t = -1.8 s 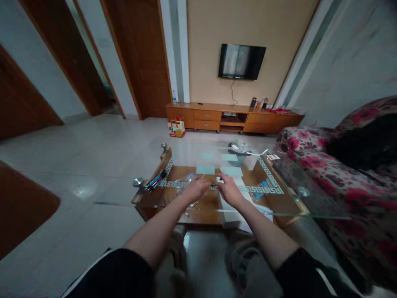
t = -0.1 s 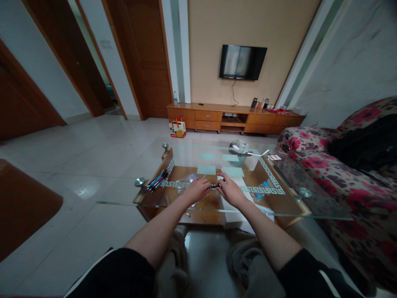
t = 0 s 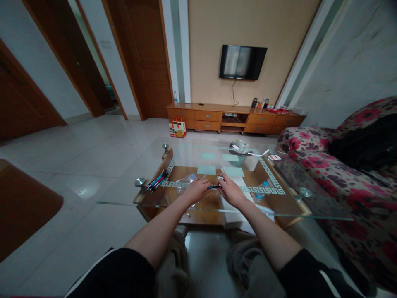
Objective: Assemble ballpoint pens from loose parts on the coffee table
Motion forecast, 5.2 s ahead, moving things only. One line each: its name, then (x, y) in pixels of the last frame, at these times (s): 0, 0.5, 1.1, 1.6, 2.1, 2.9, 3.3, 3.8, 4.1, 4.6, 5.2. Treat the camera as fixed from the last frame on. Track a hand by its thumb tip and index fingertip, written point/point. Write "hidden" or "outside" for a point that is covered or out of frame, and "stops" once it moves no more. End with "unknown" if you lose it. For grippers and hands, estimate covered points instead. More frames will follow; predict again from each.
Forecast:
black pen tip section: (217, 186) (217, 186) (218, 187) (218, 185) (217, 182) (229, 180) (226, 185) stops
right hand: (219, 188)/(217, 185) (218, 187)/(218, 186) (219, 189)/(218, 184) (220, 187)/(219, 186) (221, 182)/(222, 182) (233, 178)/(233, 179) (228, 186)/(227, 186) (227, 187)/(227, 187) (228, 185)/(229, 179) (223, 185)/(221, 184) (233, 188)/(232, 189)

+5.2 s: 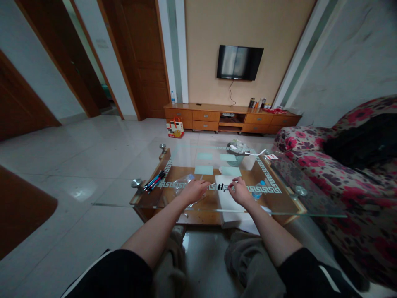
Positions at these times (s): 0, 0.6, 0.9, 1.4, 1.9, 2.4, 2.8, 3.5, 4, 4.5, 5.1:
left hand: (205, 189)/(211, 186) (207, 189)/(210, 188) (207, 190)/(210, 188) (206, 190)/(214, 184) (204, 186)/(205, 187) (205, 187)/(209, 187) (208, 187)/(209, 189) (209, 189)/(210, 190) (206, 188)/(208, 189) (207, 189)/(212, 185) (213, 188)/(214, 188)
right hand: (230, 188)/(230, 189) (231, 184)/(230, 184) (225, 182)/(224, 180) (221, 186)/(219, 185) (228, 179)/(226, 178) (228, 178)/(226, 177) (226, 176)/(225, 177) (218, 186)/(217, 180) (216, 195)/(211, 193) (217, 195)/(214, 195) (217, 185)/(215, 187)

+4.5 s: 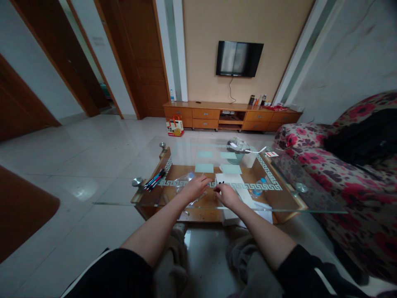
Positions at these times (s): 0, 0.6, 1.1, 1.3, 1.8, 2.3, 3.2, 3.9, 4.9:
blue and black pen barrel: hidden (203, 173) (206, 173) (203, 173) (203, 190) (207, 191) stops
left hand: (207, 187)/(212, 183) (214, 186)/(214, 186) (215, 186)/(214, 187) (213, 185)/(213, 186) (208, 180)/(209, 178) (209, 182)/(209, 182) (206, 181)/(205, 182) (195, 183)/(191, 174) unknown
right hand: (217, 193)/(214, 192) (218, 183)/(215, 185) (217, 185)/(216, 184) (217, 187)/(215, 184) (226, 194)/(226, 190) (224, 197)/(223, 195) (230, 187)/(228, 186) (235, 185)/(238, 177) (235, 186)/(237, 178)

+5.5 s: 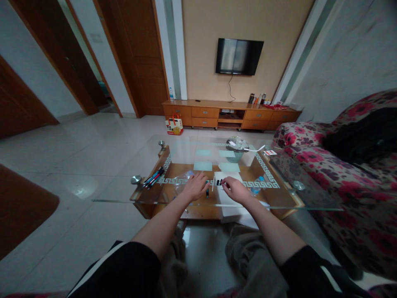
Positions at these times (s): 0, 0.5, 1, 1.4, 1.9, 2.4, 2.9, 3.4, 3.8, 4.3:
blue and black pen barrel: (207, 190) (207, 190) (207, 188) (207, 187) (208, 183) (212, 182) (214, 184) (213, 184) (205, 177) (204, 176)
left hand: (209, 184)/(209, 181) (209, 190)/(210, 182) (210, 191)/(208, 184) (210, 192)/(209, 183) (209, 186)/(211, 177) (212, 184)/(213, 184) (213, 187)/(215, 184) (214, 187)/(216, 185) (209, 178)/(208, 180) (208, 178)/(207, 180)
right hand: (224, 185)/(222, 184) (224, 191)/(222, 191) (225, 191)/(224, 193) (222, 187)/(222, 187) (222, 184)/(219, 184) (223, 181)/(219, 180) (222, 182)/(219, 181) (222, 182)/(218, 181) (216, 192)/(213, 192) (215, 196)/(213, 195)

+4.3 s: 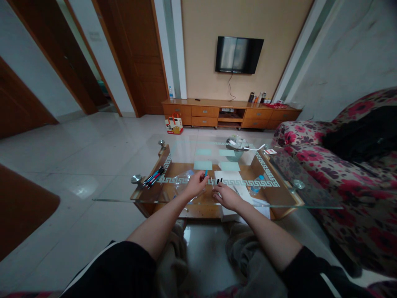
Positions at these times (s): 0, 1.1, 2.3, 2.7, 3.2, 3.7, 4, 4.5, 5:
blue and black pen barrel: (204, 175) (204, 176) (204, 177) (205, 180) (211, 183) (212, 184) (214, 185) (213, 188) (213, 189)
thin white ink refill: (213, 185) (215, 189) (215, 195) (217, 187) (229, 175) (229, 174) (227, 176) (225, 178) (223, 179)
left hand: (208, 177)/(207, 179) (208, 178)/(206, 180) (207, 178)/(206, 181) (209, 176)/(207, 179) (216, 184)/(214, 186) (216, 186)/(213, 188) (217, 189)/(215, 190) stops
right hand: (215, 195)/(213, 194) (219, 196)/(216, 196) (223, 196)/(219, 194) (219, 191)/(217, 190) (225, 175)/(227, 174) (230, 172)/(226, 174) (226, 174)/(223, 176) (223, 175)/(221, 180) (221, 177)/(221, 182)

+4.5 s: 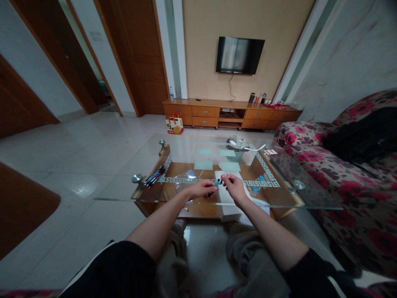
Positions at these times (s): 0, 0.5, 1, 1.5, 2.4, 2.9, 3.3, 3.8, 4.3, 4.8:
blue and black pen barrel: (214, 188) (214, 189) (215, 191) (215, 189) (216, 190) (216, 190) (216, 192) (218, 196) (214, 191) (211, 189)
thin white ink refill: (226, 178) (224, 179) (222, 179) (223, 179) (221, 180) (220, 180) (219, 180) (218, 178) (213, 176) (209, 175)
left hand: (219, 189)/(215, 193) (218, 188)/(215, 192) (221, 190)/(218, 193) (221, 187)/(218, 190) (222, 187)/(221, 190) (222, 186)/(221, 188) (222, 187)/(220, 191) (223, 192)/(222, 182) (218, 184)/(218, 176) (213, 181)/(213, 173)
right hand: (224, 175)/(222, 180) (222, 177)/(222, 182) (220, 177)/(221, 181) (221, 177)/(222, 181) (220, 177)/(221, 182) (220, 178)/(220, 182) (219, 178)/(220, 183) (218, 181)/(216, 186) (228, 174)/(225, 176) (231, 181)/(229, 178)

